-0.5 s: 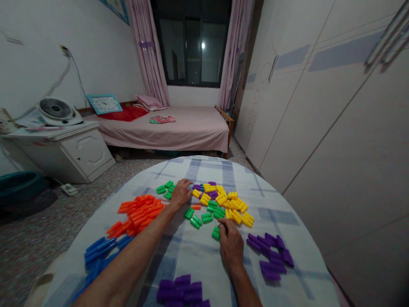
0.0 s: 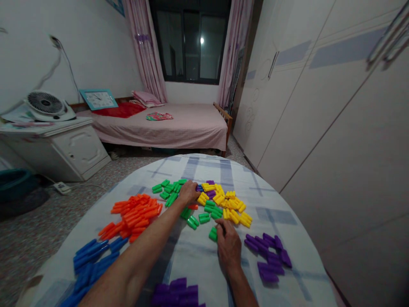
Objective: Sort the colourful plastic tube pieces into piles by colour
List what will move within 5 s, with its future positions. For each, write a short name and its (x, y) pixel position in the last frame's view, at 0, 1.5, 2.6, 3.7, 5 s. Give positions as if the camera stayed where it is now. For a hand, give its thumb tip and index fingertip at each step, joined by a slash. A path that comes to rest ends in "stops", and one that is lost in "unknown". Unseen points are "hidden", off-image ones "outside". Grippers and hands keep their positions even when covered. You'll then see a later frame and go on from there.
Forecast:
handful of purple tube pieces: hidden (213, 188) (213, 179) (178, 235) hidden
left hand: (198, 192)/(197, 188) (213, 191)/(214, 185) (213, 182)/(214, 179) (170, 226)/(175, 215) (168, 219)/(176, 219)
right hand: (220, 226)/(215, 223) (221, 226)/(215, 222) (221, 226)/(215, 223) (218, 227)/(215, 221) (183, 246)/(175, 243)

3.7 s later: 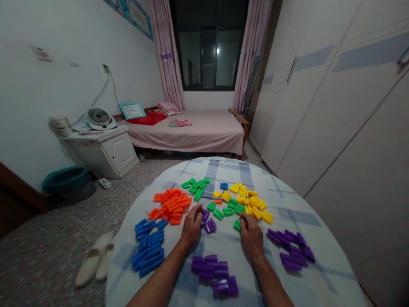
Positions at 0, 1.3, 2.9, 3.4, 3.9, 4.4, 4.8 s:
handful of purple tube pieces: (208, 223) hidden (215, 252) (215, 252) hidden hidden hidden
cluster of purple tube pieces: (291, 247) (291, 247) (253, 256) (237, 259) (233, 263) (236, 259) (236, 259)
left hand: (201, 214)/(204, 207) (199, 209)/(204, 211) (200, 209)/(204, 216) (200, 208)/(204, 216) (201, 209)/(204, 217) (202, 211)/(205, 215) (217, 216)/(216, 202)
right hand: (242, 220)/(238, 215) (212, 231)/(206, 229) (252, 245)/(250, 238) (240, 241)/(236, 230) (231, 236)/(225, 234) (254, 223)/(247, 224) (250, 223)/(243, 225)

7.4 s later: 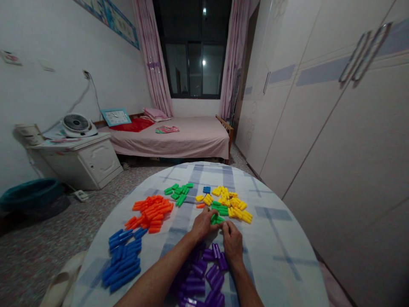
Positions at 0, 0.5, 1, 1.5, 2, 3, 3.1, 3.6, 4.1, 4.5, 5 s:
handful of green tube pieces: (217, 219) (185, 193) (187, 194) (187, 194) (187, 194) (187, 194) (187, 194) (187, 194) (187, 194) (187, 194) hidden
small bunch of yellow tube pieces: (204, 199) (204, 199) (204, 199) (206, 200) (211, 199) (219, 191) (219, 191) (219, 191) (219, 191) (219, 191) hidden
blue tube piece: (206, 189) (206, 189) (206, 189) (206, 189) (206, 189) hidden hidden hidden (204, 208) (171, 226) hidden
purple tube piece: hidden hidden hidden (209, 195) (209, 195) (209, 195) (209, 195) (209, 200) (201, 214) (195, 227) (195, 227)
left hand: (219, 224)/(218, 216) (187, 195)/(187, 189) (203, 199)/(206, 196) (201, 197)/(205, 192) (213, 204)/(213, 199) (219, 185)/(219, 179) (214, 188)/(214, 181) (209, 195)/(211, 192) (205, 212)/(208, 209) (175, 227)/(176, 219) (154, 249)/(158, 241)

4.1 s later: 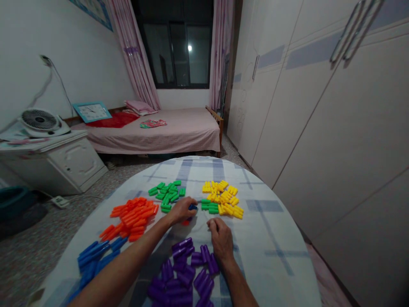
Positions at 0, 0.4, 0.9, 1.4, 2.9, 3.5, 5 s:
blue tube piece: (192, 206) (153, 233) hidden hidden hidden hidden (125, 265)
orange tube piece: (186, 223) (186, 223) (186, 223) (186, 223) (176, 236) (161, 214) (161, 214)
purple tube piece: (189, 214) (182, 229) (182, 229) (182, 229) hidden hidden hidden
left hand: (194, 211)/(197, 207) (158, 233)/(160, 223) (135, 259)/(140, 249) (134, 261)/(140, 251) (132, 264)/(138, 258) (134, 263)/(138, 260) (161, 253)/(168, 249)
right hand: (213, 220)/(208, 227) (212, 221)/(208, 227) (212, 221)/(209, 226) (211, 223)/(208, 224) (170, 255)/(174, 250) (182, 243)/(182, 231) (207, 219)/(206, 210)

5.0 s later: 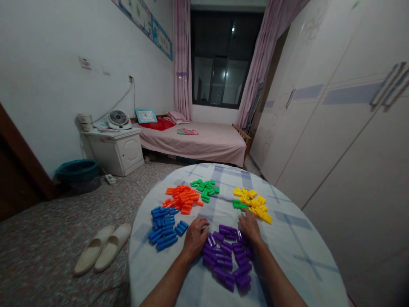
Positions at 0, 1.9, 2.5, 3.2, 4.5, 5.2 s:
pile of purple tube pieces: (228, 255) (228, 255) (228, 255) (228, 255) (228, 255) (239, 245)
blue tube piece: (181, 228) (181, 228) (181, 228) (199, 232) (203, 231) hidden
pile of blue tube pieces: (164, 228) (164, 228) (170, 229) (189, 238) (194, 242) (218, 237)
left hand: (206, 228)/(210, 227) (206, 226)/(211, 226) (171, 208)/(173, 202) (183, 217)/(185, 216) (189, 220)/(192, 218) (233, 297)/(244, 273)
right hand: (240, 216)/(238, 209) (244, 220)/(244, 215) (246, 230)/(244, 227) stops

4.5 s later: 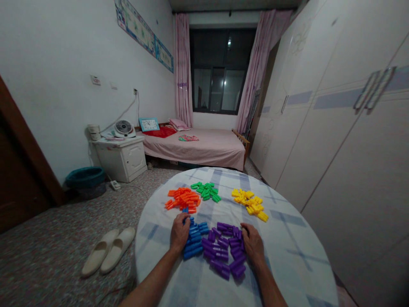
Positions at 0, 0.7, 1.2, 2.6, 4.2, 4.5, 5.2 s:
pile of purple tube pieces: (225, 247) (235, 240) (234, 231) (220, 220) (226, 224) stops
pile of blue tube pieces: (194, 238) (215, 231) (209, 214) (206, 210) (214, 209) stops
pile of orange tube pieces: (183, 200) (183, 200) (183, 200) (183, 200) (195, 201) (194, 201) (203, 204)
left hand: (189, 217)/(192, 216) (229, 283)/(238, 262) (226, 240)/(228, 233) (208, 232)/(205, 220) (196, 205)/(198, 200) (182, 198)/(184, 194) (200, 199)/(201, 197)

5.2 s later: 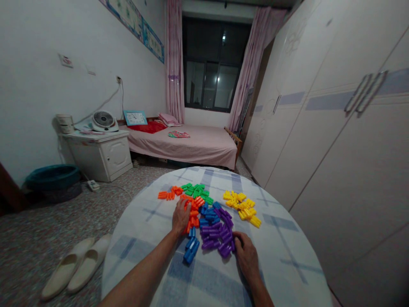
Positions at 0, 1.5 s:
pile of purple tube pieces: (218, 234) (226, 239)
pile of orange tube pieces: (191, 209) (199, 221)
left hand: (188, 204)/(189, 201) (225, 271)/(227, 243)

